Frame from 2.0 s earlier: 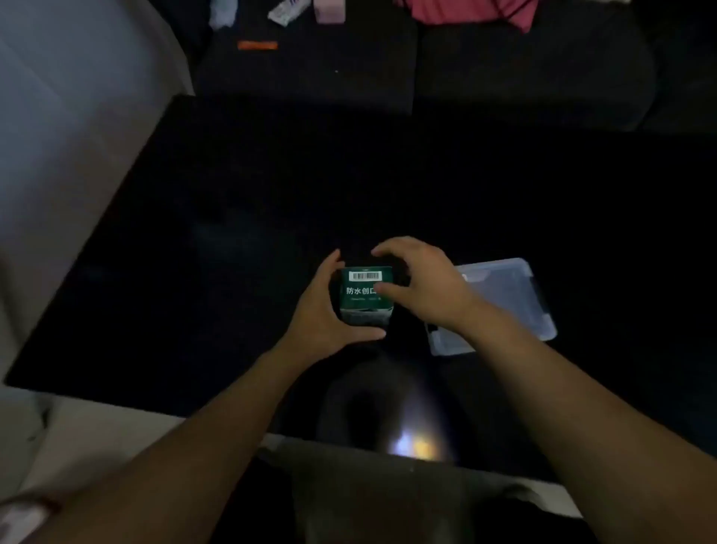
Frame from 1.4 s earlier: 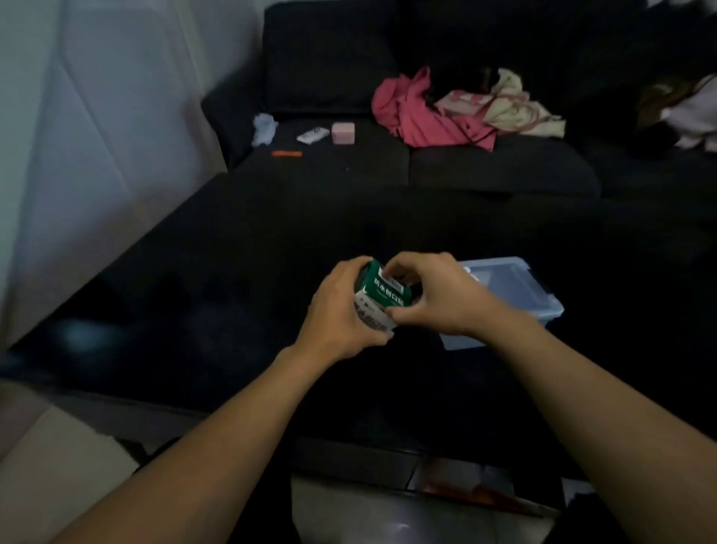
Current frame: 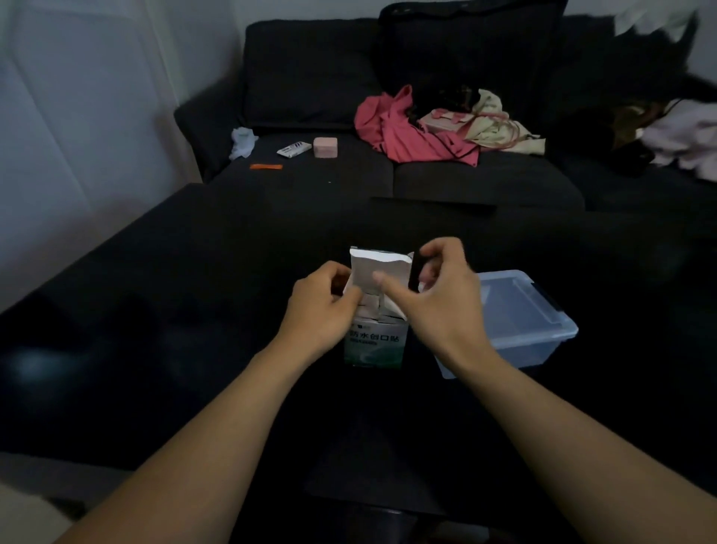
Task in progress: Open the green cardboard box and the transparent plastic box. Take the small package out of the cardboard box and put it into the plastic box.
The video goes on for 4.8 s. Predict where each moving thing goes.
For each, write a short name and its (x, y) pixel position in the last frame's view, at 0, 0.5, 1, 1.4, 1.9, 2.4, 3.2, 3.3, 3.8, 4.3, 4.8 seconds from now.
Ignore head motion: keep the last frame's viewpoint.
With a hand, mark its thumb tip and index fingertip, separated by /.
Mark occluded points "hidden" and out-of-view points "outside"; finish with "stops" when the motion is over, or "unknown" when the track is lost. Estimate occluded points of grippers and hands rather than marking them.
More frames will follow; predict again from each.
green and white cardboard box: (376, 329) (345, 319) (367, 320) (367, 320) (367, 320) (367, 320) (323, 314) (325, 314) (331, 317) stops
transparent plastic box: (504, 332) (504, 332) (477, 337) (446, 339) (449, 355) (453, 344) stops
transparent plastic lid with sticker: (504, 311) (504, 311) (478, 308) (450, 311) (452, 324) (567, 343) (585, 343) stops
small bunch of bandage packets: hidden hidden hidden hidden hidden hidden hidden hidden hidden (331, 290) (362, 232)
left hand: (359, 284)/(359, 276) (317, 277)/(316, 272) (450, 309)/(412, 322) (389, 292)/(387, 321) (384, 325)/(393, 335) (388, 297)/(380, 312) (305, 281)/(296, 296) (311, 285)/(302, 297) (320, 290)/(312, 295) (334, 288)/(304, 288) (341, 272)/(297, 236)
right hand: (378, 276)/(416, 254) (396, 277)/(406, 259) (532, 299)/(546, 332) (526, 301)/(522, 342) (458, 375)/(467, 281) (534, 355)/(601, 334) (339, 274)/(343, 277) (341, 281)/(343, 282) (341, 297)/(339, 297) (337, 276)/(339, 277) (384, 196)/(383, 202)

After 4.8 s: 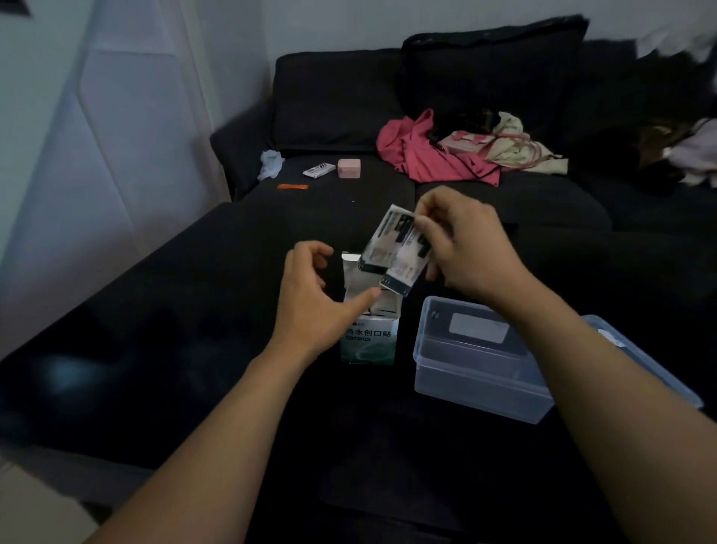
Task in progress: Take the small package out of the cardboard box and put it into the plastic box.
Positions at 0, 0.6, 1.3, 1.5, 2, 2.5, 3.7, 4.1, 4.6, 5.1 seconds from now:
small bunch of bandage packets: (398, 249) (445, 299) (452, 292) (448, 296) (451, 295) (462, 296) (447, 366) stops
left hand: (377, 287)/(335, 253) (413, 275)/(434, 280) (468, 321)/(459, 283) (464, 319)/(457, 291) (457, 312)/(447, 289) (470, 332)/(442, 274) (434, 345)/(435, 336) (441, 337)/(430, 327) (355, 293)/(350, 282) (356, 299)/(362, 302)
right hand: (419, 216)/(418, 221) (459, 265)/(453, 260) (458, 247)/(439, 249) (448, 265)/(433, 246) (446, 291)/(439, 265) (451, 304)/(445, 292) (443, 359)/(444, 344) (441, 354)/(443, 340) (370, 295)/(368, 290) (378, 312)/(374, 309)

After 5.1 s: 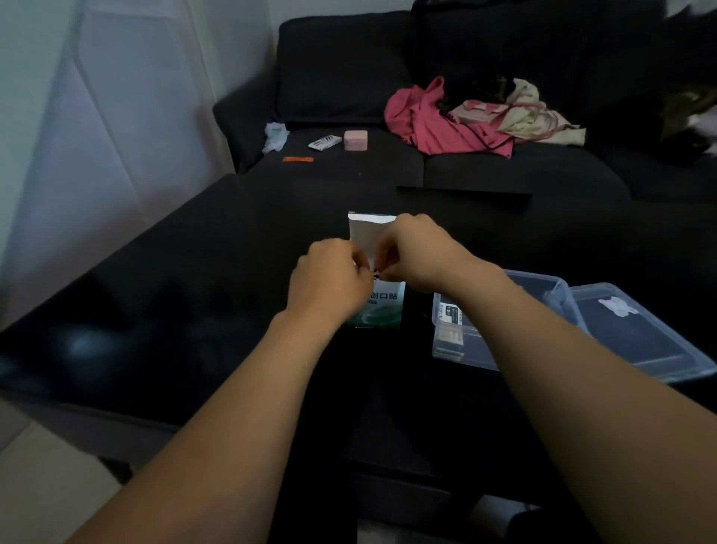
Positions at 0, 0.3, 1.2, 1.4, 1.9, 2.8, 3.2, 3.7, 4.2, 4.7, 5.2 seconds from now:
green and white cardboard box: (379, 294) (379, 295) (384, 294) (385, 295) (391, 282) stops
bunch of bandage packets: hidden hidden (385, 256) (390, 246) (390, 227) (452, 266) (416, 253) (347, 246) (438, 268) (429, 235) (447, 250)
left hand: (362, 261)/(368, 265) (362, 264)/(371, 276) (377, 264)/(368, 258) (379, 242)/(365, 237) (372, 207)/(374, 218) (443, 235)/(477, 263) (438, 247)/(436, 239) (360, 223)/(372, 235) (422, 240)/(452, 263) (452, 222)/(445, 228) (465, 246)/(465, 239)
right hand: (384, 275)/(380, 272) (379, 279)/(378, 277) (389, 229)/(390, 231) (398, 214)/(398, 217) (430, 199)/(422, 193) (469, 221)/(459, 215) (449, 208)/(440, 198) (426, 238)/(418, 236) (465, 247)/(445, 235) (448, 252)/(445, 266) (464, 235)/(460, 220)

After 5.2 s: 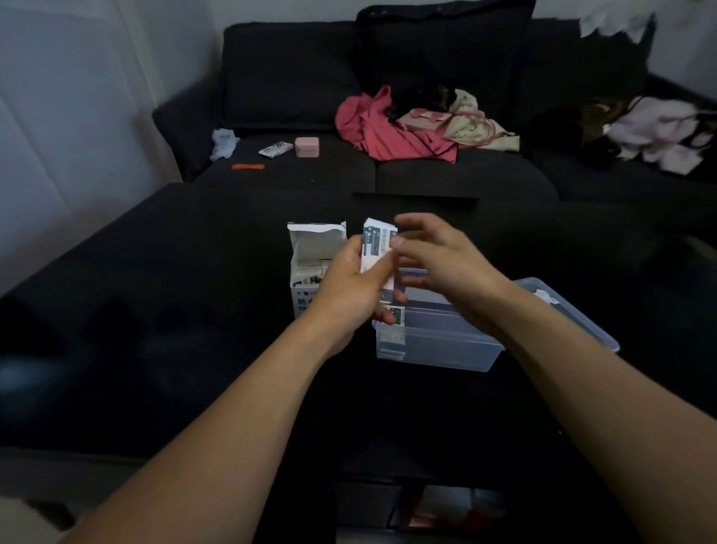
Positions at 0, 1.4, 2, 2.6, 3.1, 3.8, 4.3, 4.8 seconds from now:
bunch of bandage packets: (379, 256) (393, 316) (393, 315) (413, 329) (417, 330) (399, 325) (395, 324) (394, 325)
left hand: (396, 251)/(396, 244) (382, 301)/(380, 297) (381, 301)/(382, 302) (286, 248)/(285, 254) (402, 298)/(394, 293) (383, 305)/(380, 297) stops
right hand: (393, 241)/(391, 226) (389, 327)/(396, 315) (391, 323)/(391, 313) (411, 285)/(426, 288) (434, 321)/(450, 311) (400, 322)/(421, 313) (391, 326)/(405, 316) (393, 320)/(412, 311)

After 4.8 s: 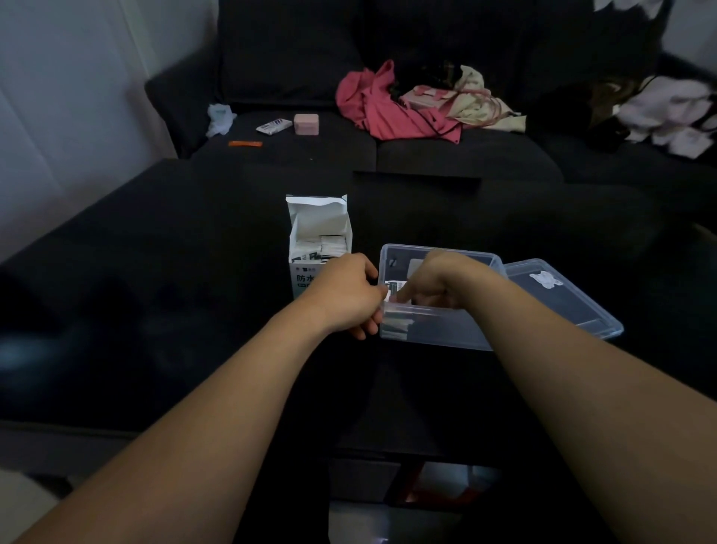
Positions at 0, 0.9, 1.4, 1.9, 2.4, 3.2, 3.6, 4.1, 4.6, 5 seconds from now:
green and white cardboard box: (316, 265) (316, 265) (316, 265) (316, 265) (308, 275) (316, 275) (320, 250) stops
bunch of bandage packets: hidden hidden hidden hidden hidden (328, 217) (342, 202) (386, 226) (399, 236) (360, 223)
left hand: (387, 283)/(382, 272) (388, 282)/(385, 270) (388, 279)/(383, 270) (277, 225)/(262, 217) (297, 250)/(294, 242) (320, 224)/(311, 214) (330, 207)/(335, 213) (363, 233)/(382, 240) (379, 225)/(400, 250) (389, 195)/(392, 203)
right hand: (395, 299)/(414, 289) (392, 292)/(405, 293) (397, 290)/(392, 277) (312, 234)/(314, 235) (323, 249)/(318, 250) (338, 183)/(341, 183) (361, 199)/(364, 172) (404, 212)/(399, 185) (402, 223)/(394, 204) (369, 222)/(347, 215)

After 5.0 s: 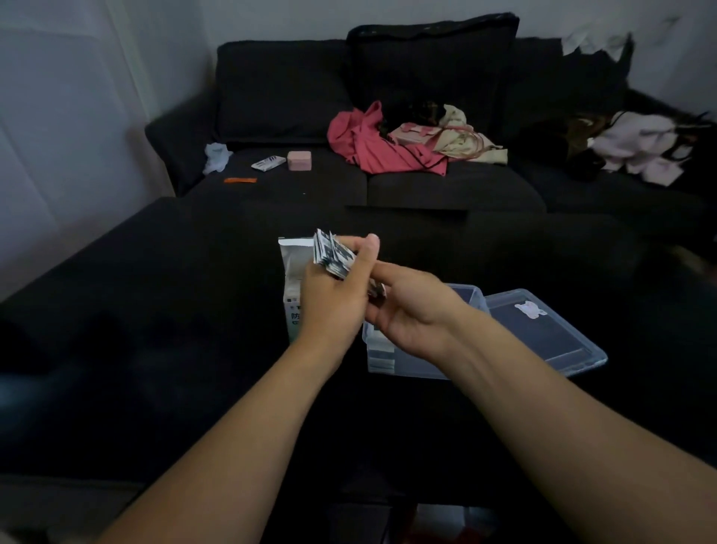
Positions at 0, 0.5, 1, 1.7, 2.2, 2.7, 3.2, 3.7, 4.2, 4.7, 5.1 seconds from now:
green and white cardboard box: (297, 295) (297, 295) (297, 295) (297, 295) (297, 295) (297, 295) (297, 295) (297, 295) (297, 295) (308, 316) (316, 316)
bunch of bandage packets: (345, 265) (361, 299) (372, 297) (368, 297) (422, 303) (411, 346) (409, 349) (408, 349) (404, 357) stops
left hand: (371, 239)/(374, 246) (390, 283)/(402, 290) (360, 250)/(403, 266) (354, 241)/(399, 299) (369, 250)/(379, 291) (382, 310)/(379, 314) (385, 311)/(380, 312) (382, 305)/(375, 308) (375, 289)/(369, 298) (299, 282)/(280, 277) (305, 288)/(290, 284)
right hand: (353, 263)/(333, 257) (364, 365)/(338, 228) (362, 344)/(350, 218) (386, 269)/(375, 269) (425, 286)/(422, 286) (405, 335)/(417, 325) (401, 339)/(412, 328) (407, 335)/(414, 317) (408, 319)/(417, 307) (317, 278)/(312, 277) (317, 281)/(318, 278)

